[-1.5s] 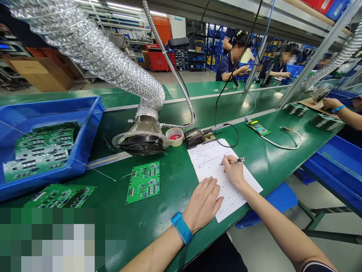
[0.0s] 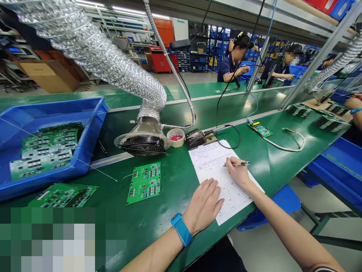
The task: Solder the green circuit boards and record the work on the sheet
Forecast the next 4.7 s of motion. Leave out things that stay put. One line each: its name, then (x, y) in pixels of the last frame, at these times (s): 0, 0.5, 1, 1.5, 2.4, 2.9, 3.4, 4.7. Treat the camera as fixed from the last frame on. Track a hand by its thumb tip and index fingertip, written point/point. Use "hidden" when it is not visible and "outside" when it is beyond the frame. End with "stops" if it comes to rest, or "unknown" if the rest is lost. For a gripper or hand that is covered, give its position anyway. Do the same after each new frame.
black pen: (239, 165) (240, 164) (243, 163) (241, 163) hidden hidden (243, 165) (233, 171)

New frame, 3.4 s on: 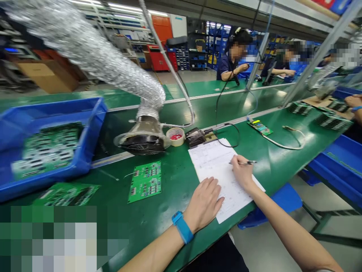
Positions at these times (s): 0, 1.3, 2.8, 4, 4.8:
black pen: (245, 163) (235, 170) (235, 168) (237, 168) hidden
right hand: (237, 156)/(237, 167) (219, 163)/(220, 173) (222, 160)/(224, 172) (225, 159)/(227, 172) unknown

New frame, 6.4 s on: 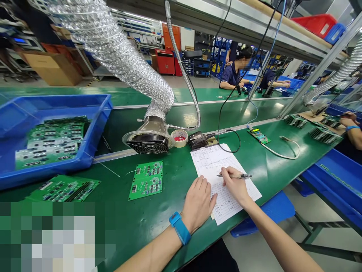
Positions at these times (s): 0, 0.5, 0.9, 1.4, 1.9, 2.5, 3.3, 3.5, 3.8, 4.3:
black pen: (237, 176) (231, 171) (228, 172) (238, 173) (226, 174) stops
right hand: (222, 167)/(222, 177) (216, 163)/(217, 173) (217, 165)/(216, 176) (228, 162)/(223, 170) (213, 166)/(215, 177) (213, 166)/(216, 178) stops

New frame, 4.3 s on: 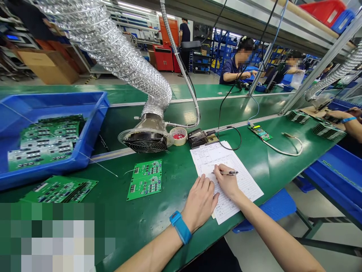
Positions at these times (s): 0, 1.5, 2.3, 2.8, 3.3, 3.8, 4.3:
black pen: (227, 173) (248, 170) (240, 171) stops
left hand: (217, 193)/(214, 185) (223, 200)/(223, 185) (227, 207)/(225, 185) stops
right hand: (215, 165)/(220, 176) (233, 161)/(233, 171) (226, 163)/(225, 173) (228, 163)/(228, 175) stops

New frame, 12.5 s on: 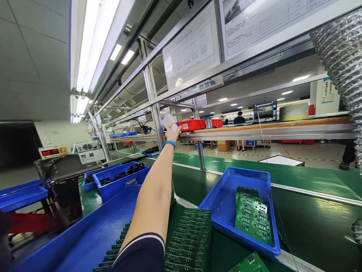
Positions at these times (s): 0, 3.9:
left hand: (180, 127)/(169, 125) outside

